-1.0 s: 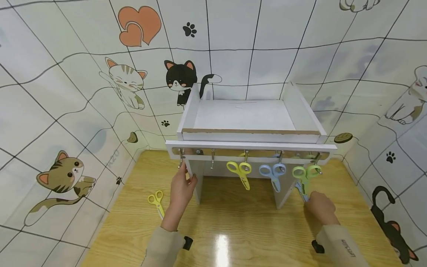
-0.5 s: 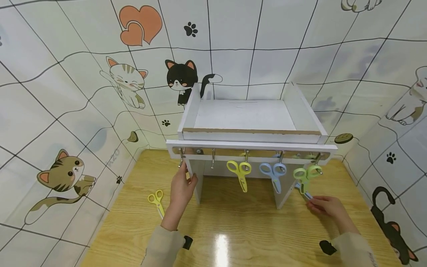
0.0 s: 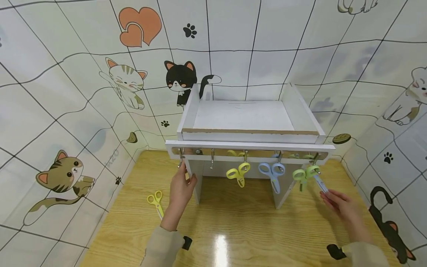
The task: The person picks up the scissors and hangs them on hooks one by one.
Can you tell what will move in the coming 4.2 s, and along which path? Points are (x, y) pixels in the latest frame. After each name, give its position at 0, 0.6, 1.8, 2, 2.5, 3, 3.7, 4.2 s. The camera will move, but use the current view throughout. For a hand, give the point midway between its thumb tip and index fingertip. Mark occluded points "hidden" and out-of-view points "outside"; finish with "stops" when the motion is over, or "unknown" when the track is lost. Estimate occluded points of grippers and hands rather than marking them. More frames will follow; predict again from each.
blue safety scissors: (318, 180) (350, 146) (260, 163) (240, 171) (217, 180) (218, 178) (212, 174) (212, 174)
right hand: (330, 192) (359, 169) (281, 182) (264, 188) (242, 194) (243, 197) (268, 202) (293, 198)

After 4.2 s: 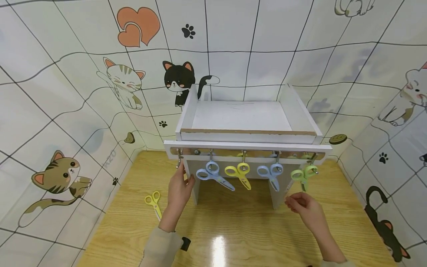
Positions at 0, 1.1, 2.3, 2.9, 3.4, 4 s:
yellow safety scissors: (154, 203) (154, 203) (157, 202) (159, 203) (164, 191) (156, 170)
left hand: (193, 167) (173, 198) (155, 212) (160, 217) (169, 200) (167, 183)
right hand: (291, 198) (286, 188) (287, 192) stops

